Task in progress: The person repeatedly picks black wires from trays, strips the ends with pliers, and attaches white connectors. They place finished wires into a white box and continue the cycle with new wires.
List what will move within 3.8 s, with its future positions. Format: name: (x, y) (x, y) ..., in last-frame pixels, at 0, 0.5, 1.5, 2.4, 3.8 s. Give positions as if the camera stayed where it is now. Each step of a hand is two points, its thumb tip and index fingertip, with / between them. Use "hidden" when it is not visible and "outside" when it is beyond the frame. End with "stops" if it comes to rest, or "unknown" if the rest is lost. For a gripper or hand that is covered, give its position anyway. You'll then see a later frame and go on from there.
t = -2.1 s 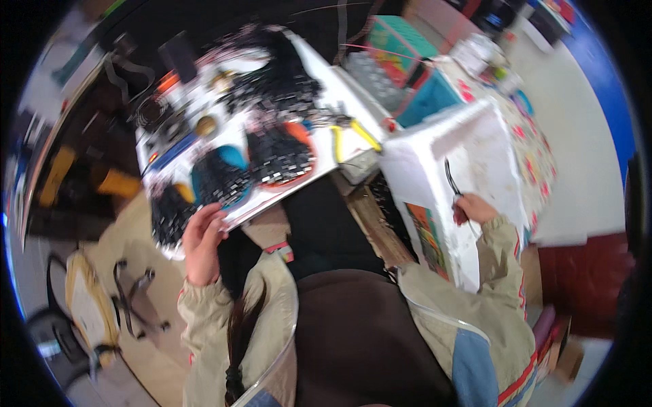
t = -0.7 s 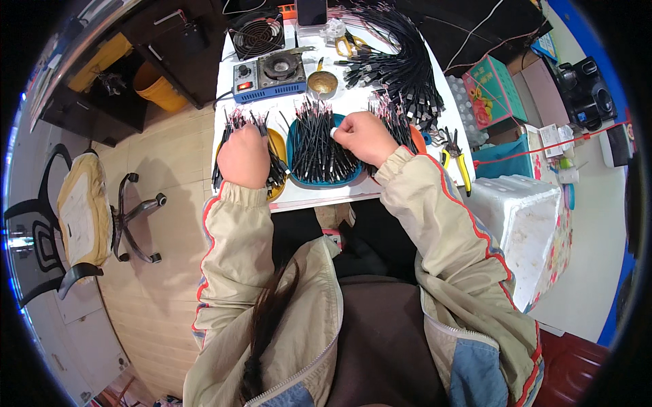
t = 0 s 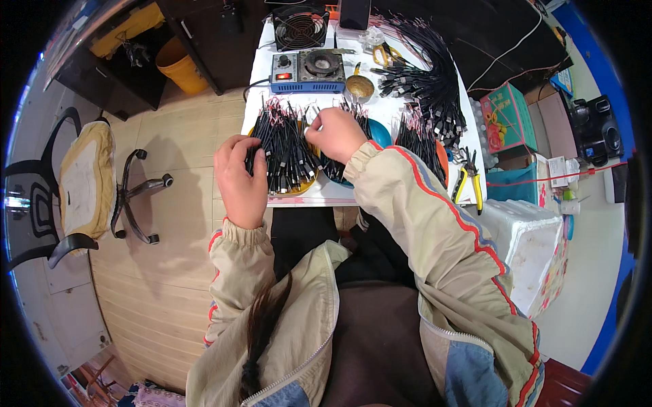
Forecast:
black cable bundle with stripped ends: hidden (318, 107) (389, 207) (358, 203) (381, 217)
left hand: (260, 152)/(257, 143) (270, 149)/(264, 135) (372, 209)/(380, 201) (355, 192)/(362, 182) (386, 201)/(389, 191)
right hand: (309, 133)/(315, 136) (308, 117)/(308, 110) (400, 189)/(392, 176) (400, 194)/(389, 186) (412, 198)/(411, 185)

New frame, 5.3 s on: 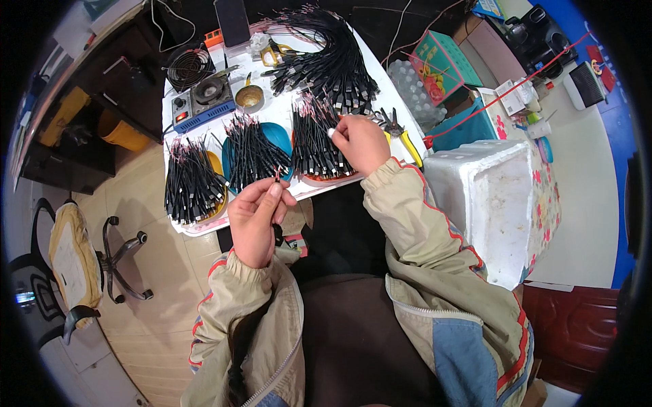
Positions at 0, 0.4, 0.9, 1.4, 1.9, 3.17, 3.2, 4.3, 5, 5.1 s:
black cable bundle with stripped ends: (277, 209) (276, 201) (281, 202) (291, 213) (299, 198) (263, 191) (258, 192) (283, 210) (298, 224) (301, 226)
left hand: (276, 186)/(287, 181) (261, 167)/(273, 160) (273, 175)/(280, 162) (284, 185)/(294, 176) (296, 196)/(308, 196) (248, 149)/(266, 147) (240, 149)/(258, 148) (278, 203)/(286, 199) (296, 217)/(309, 218) (299, 219)/(311, 218)
right hand: (336, 135)/(343, 135) (324, 138)/(332, 138) (309, 180)/(312, 168) (304, 174)/(300, 167) (304, 175)/(295, 176) (288, 239)/(290, 229) (285, 248)/(286, 238) (302, 192)/(303, 191) (311, 198)/(307, 195) (310, 198)/(303, 195)

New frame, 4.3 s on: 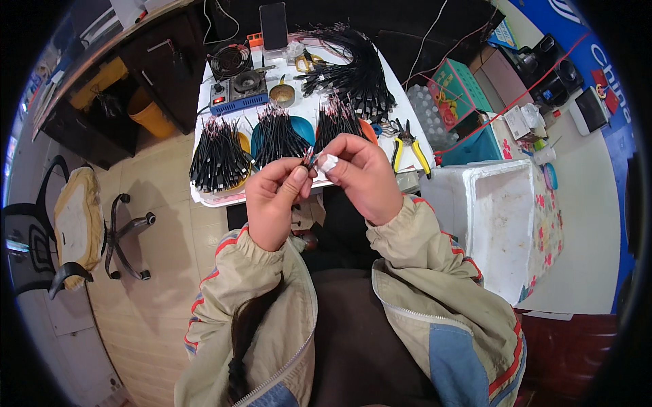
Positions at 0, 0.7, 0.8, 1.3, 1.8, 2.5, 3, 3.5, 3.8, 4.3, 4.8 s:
black cable bundle with stripped ends: (306, 175) (317, 191) (319, 193) (316, 197) (321, 203) (317, 199) (318, 201) (315, 200) (312, 199) (298, 205) (311, 217)
left hand: (302, 168)/(309, 168) (316, 184)/(327, 188) (318, 186)/(328, 189) (318, 190)/(330, 187) (321, 197)/(330, 203) (318, 191)/(327, 197) (320, 192)/(330, 199) (318, 197)/(326, 201) (313, 198)/(321, 205) (301, 202)/(308, 210) (310, 219)/(315, 226)
right hand: (325, 160)/(326, 160) (332, 167)/(328, 167) (331, 167)/(324, 166) (324, 174)/(321, 163) (326, 181)/(313, 159) (322, 181)/(312, 160) (328, 178)/(315, 166) (322, 185)/(317, 166) (328, 174)/(329, 180) (348, 167)/(342, 170) (334, 214)/(329, 205)

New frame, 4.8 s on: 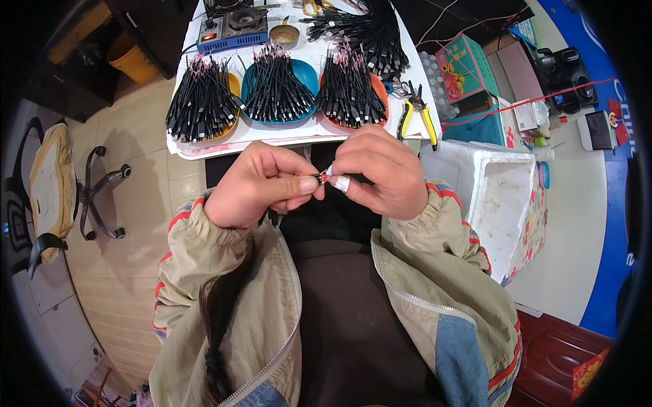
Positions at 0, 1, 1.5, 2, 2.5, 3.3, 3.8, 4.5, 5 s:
black cable bundle with stripped ends: (314, 181) (317, 177) (316, 176) (312, 182) (303, 185) (305, 190) (301, 177) (307, 185) (308, 184)
left hand: (313, 184)/(317, 193) (310, 186)/(320, 168) (310, 183)/(318, 171) (312, 188)/(318, 181) (302, 190)/(312, 192) (294, 189)/(307, 184) (304, 180)/(309, 173) (302, 187)/(313, 180) (305, 185)/(313, 179)
right hand: (341, 180)/(339, 169) (332, 174)/(330, 175) (335, 179)/(336, 166) (332, 179)/(337, 168) (330, 188)/(322, 175) (329, 191)/(330, 171) (328, 173)/(325, 165) (330, 193)/(327, 176) (330, 181)/(323, 174)

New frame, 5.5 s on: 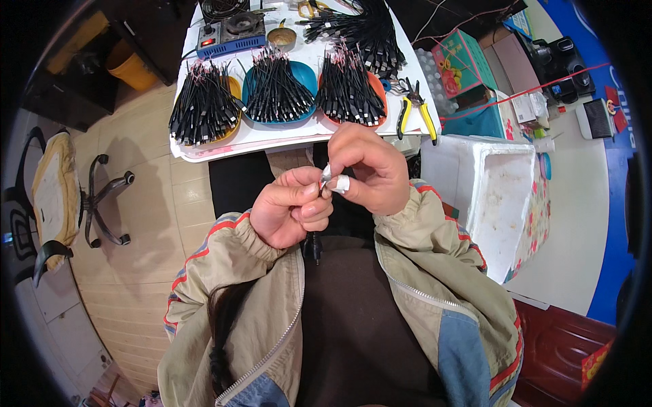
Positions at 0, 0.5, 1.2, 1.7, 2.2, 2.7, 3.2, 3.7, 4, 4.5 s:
black cable bundle with stripped ends: (318, 209) (308, 178) (306, 65) (248, 80) (250, 72) (244, 76) (249, 76) (225, 25) (225, 31) (229, 34)
left hand: (310, 184)/(328, 186) (308, 184)/(315, 173) (316, 67)/(320, 62) (277, 49)/(275, 47) (282, 38)/(282, 37) (276, 42)/(274, 42) (281, 39)/(280, 38) (231, 26)/(230, 24) (226, 34)/(228, 28) (227, 35)/(227, 31)
right hand: (329, 183)/(330, 172) (324, 185)/(326, 169) (354, 74)/(345, 66) (355, 74)/(344, 76) (358, 78)/(347, 79) (347, 90)/(338, 91) (350, 93)/(342, 94) (342, 101)/(334, 101) (338, 101)/(330, 103) (338, 108)/(329, 103)

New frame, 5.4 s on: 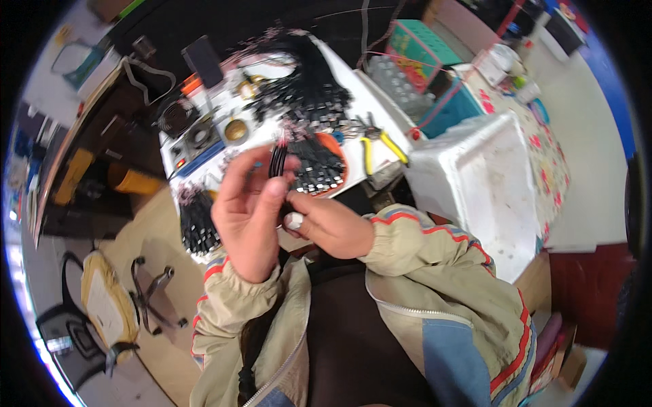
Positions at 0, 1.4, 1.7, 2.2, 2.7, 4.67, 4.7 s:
black cable bundle with stripped ends: (279, 178) (414, 195) (419, 195) (428, 200) hidden hidden hidden
left hand: (276, 181)/(261, 150) (431, 199)/(442, 175) (439, 181)/(437, 170) (450, 190)/(454, 172) (303, 214)/(300, 200) (231, 227)/(237, 220) (231, 228)/(238, 221)
right hand: (292, 218)/(285, 213) (423, 204)/(424, 198) (425, 204)/(427, 198) (441, 209)/(442, 204) (492, 191)/(487, 182) (231, 211)/(226, 206) (232, 210)/(228, 206)

